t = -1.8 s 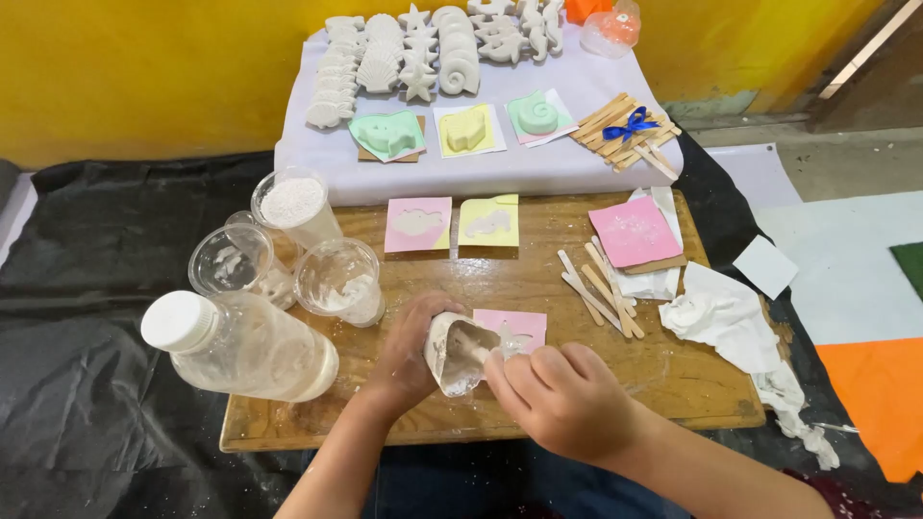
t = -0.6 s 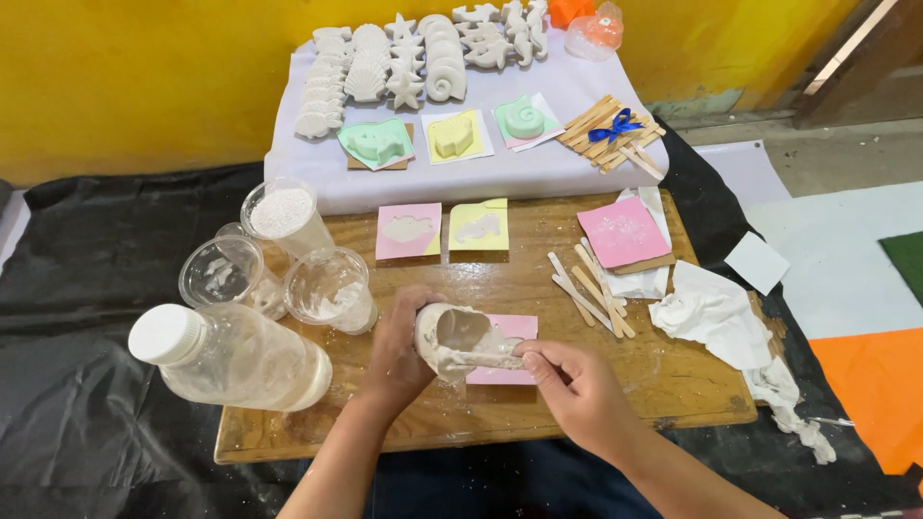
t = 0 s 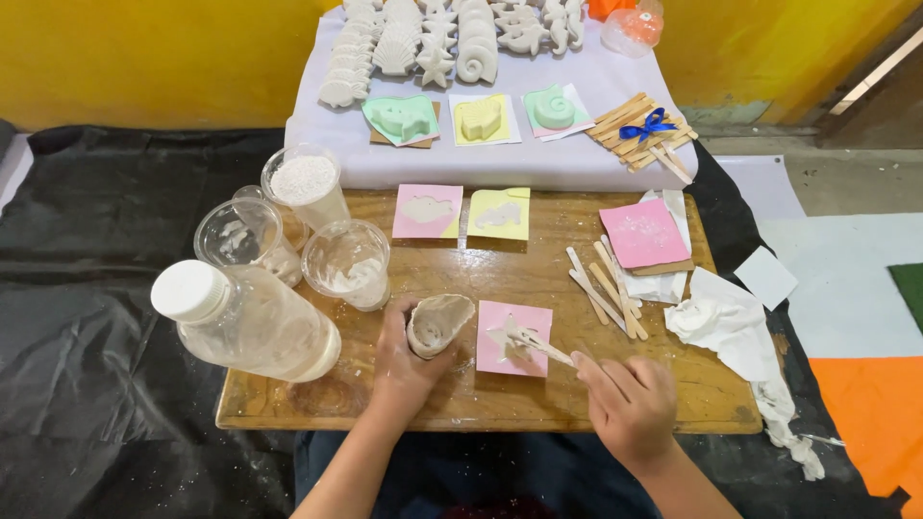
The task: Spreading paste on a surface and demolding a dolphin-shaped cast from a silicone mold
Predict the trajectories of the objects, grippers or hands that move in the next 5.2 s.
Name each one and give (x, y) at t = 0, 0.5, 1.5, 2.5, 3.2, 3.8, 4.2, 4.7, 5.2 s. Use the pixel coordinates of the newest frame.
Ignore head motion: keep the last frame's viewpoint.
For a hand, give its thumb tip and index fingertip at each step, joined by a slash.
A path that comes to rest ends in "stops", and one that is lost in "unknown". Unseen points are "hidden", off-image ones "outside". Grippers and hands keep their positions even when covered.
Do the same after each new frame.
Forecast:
small plastic cup of paste: (440, 326) (444, 329) (443, 327) (443, 327) (427, 316) (420, 309) stops
paste-coated wooden stick: (544, 346) (544, 346) (539, 343) (564, 319) (438, 310) stops
left hand: (460, 346)/(422, 306) (465, 348)/(432, 312) (461, 350)/(424, 308) (460, 348)/(426, 308) (447, 338)/(409, 296) (468, 377)/(467, 355) (468, 359)/(468, 335) (469, 358)/(472, 334) (471, 355)/(479, 352)
right hand: (593, 364)/(577, 359) (591, 362)/(573, 354) (599, 341)/(571, 342) (614, 329)/(596, 320) (531, 299)/(533, 262) (539, 350)/(552, 307) (538, 358)/(549, 314) (543, 353)/(549, 311) (538, 366)/(537, 328)

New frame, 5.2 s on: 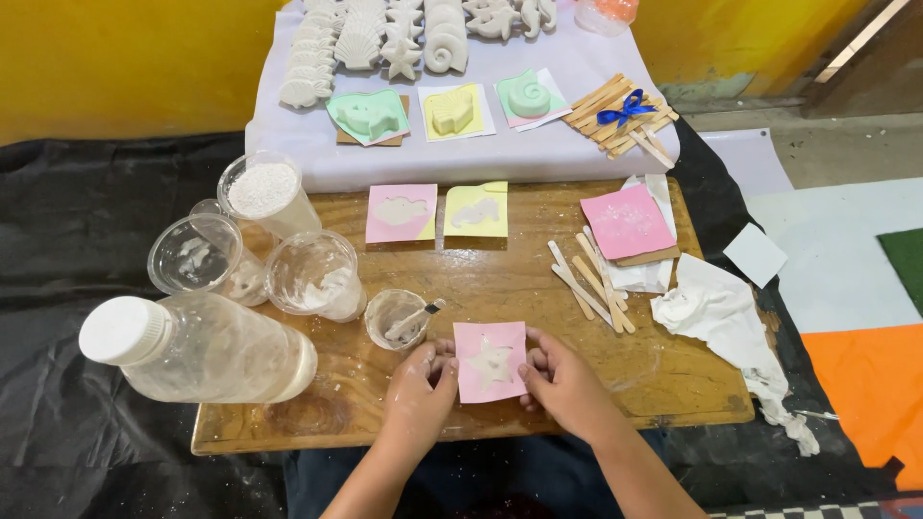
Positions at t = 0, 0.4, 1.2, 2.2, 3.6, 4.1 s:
left hand: (452, 363)/(460, 359) (458, 371)/(462, 356) (467, 374)/(464, 348) (459, 370)/(468, 362) (453, 376)/(465, 375) (458, 384)/(468, 371)
right hand: (520, 370)/(520, 330) (525, 367)/(524, 329) (531, 361)/(529, 333) (530, 367)/(521, 341) (529, 368)/(512, 363) (527, 370)/(519, 375)

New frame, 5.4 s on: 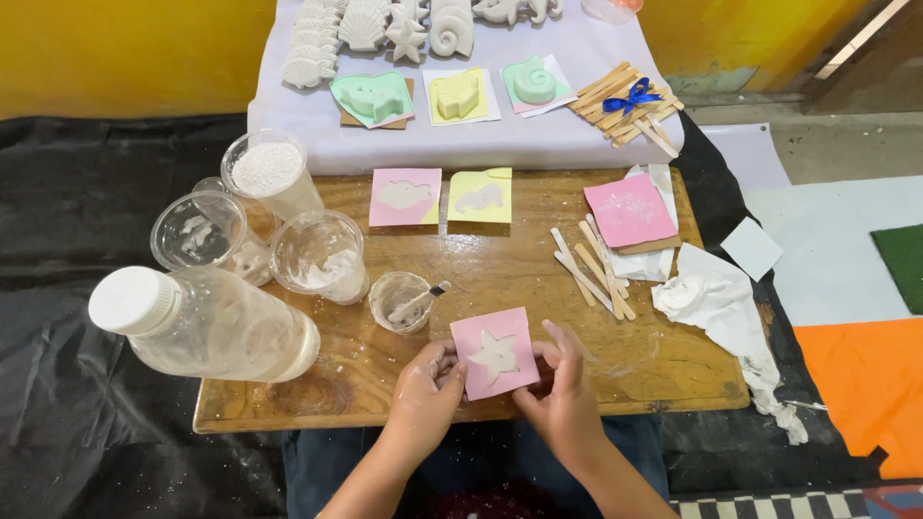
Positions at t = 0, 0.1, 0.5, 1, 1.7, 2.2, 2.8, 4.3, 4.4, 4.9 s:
pink starfish mold: (495, 352) (494, 354) (493, 350) (499, 342) (495, 342) (500, 344) (537, 303) (549, 195) stops
pink square card: (630, 211) (630, 211) (630, 211) (630, 211) (630, 211) (630, 211) (630, 211) (628, 210) (628, 210) (687, 168)
left hand: (463, 364)/(471, 349) (463, 366)/(470, 355) (462, 364)/(469, 354) (470, 359)/(472, 335) (467, 364)/(466, 348) (470, 363)/(466, 337) (513, 348)/(502, 296) (375, 376)/(377, 380) (376, 373)/(378, 376) (372, 363)/(373, 366)
right hand: (514, 388)/(549, 326) (515, 386)/(544, 321) (523, 385)/(540, 308) (536, 341)/(545, 298) (530, 348)/(538, 298) (534, 353)/(542, 306) (568, 304)/(560, 299) (632, 237)/(671, 225) (632, 238)/(672, 228) (712, 180)/(722, 181)

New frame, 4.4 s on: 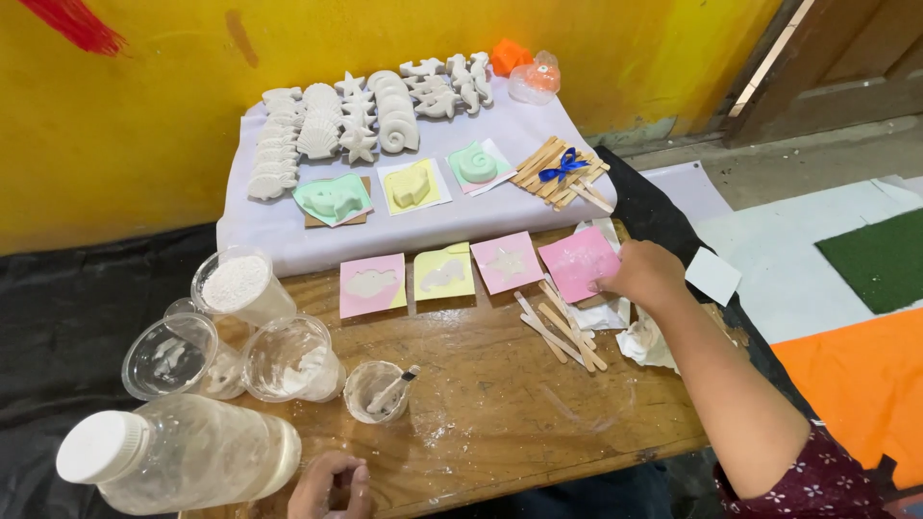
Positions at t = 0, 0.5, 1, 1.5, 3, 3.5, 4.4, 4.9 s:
pink square card: (580, 264) (617, 222) (570, 200) (363, 275) (368, 287) stops
green dolphin mold: (333, 199) (333, 199) (333, 199) (333, 199) (323, 197) (322, 188) (458, 396) (451, 395)
cardboard square with pink patch: (342, 211) (342, 211) (342, 211) (342, 211) (317, 219) (316, 213) (488, 434) (483, 426)
right hand: (590, 288)/(624, 273) (642, 229)/(651, 229) (605, 204)/(621, 213) (391, 292)/(367, 284) (327, 200)/(361, 185) (316, 200)/(361, 178) (507, 463)/(490, 451) (500, 476)/(486, 439)

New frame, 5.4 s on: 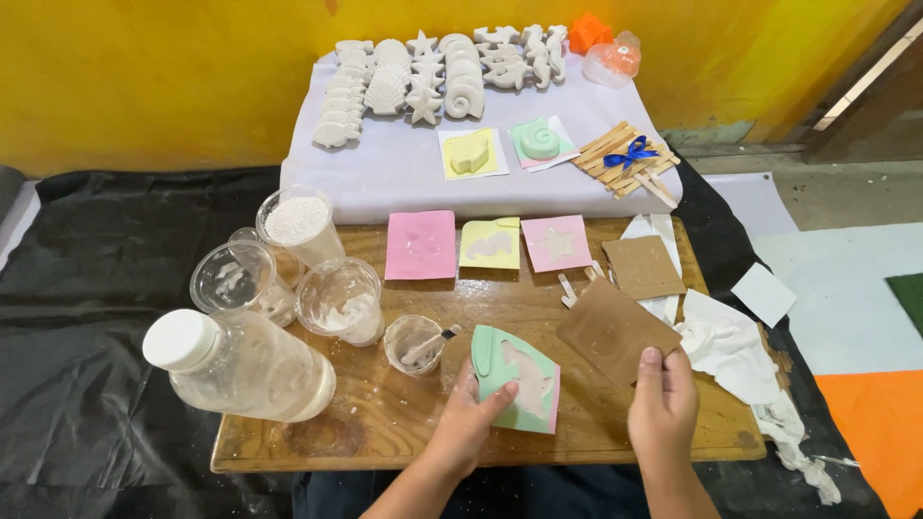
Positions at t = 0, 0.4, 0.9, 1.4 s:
cardboard square with pink patch: (617, 333) (623, 334) (495, 226) (493, 235)
left hand: (512, 382)/(494, 346) (517, 379)/(494, 336) (503, 395)/(470, 343) (489, 429)/(482, 389)
right hand: (649, 354)/(639, 376) (655, 343)/(649, 324) (523, 254)/(490, 229) (503, 276)/(482, 238)

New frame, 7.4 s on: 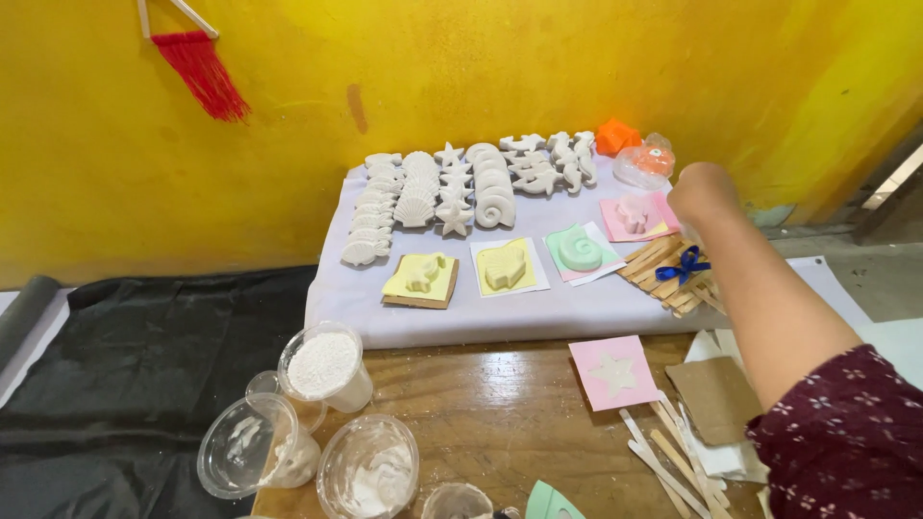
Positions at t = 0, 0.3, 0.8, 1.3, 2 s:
green dolphin mold: (552, 505) (552, 505) outside outside (547, 420)
right hand: (679, 193)/(682, 185) (653, 369)/(643, 368) outside outside (578, 415)/(577, 420)

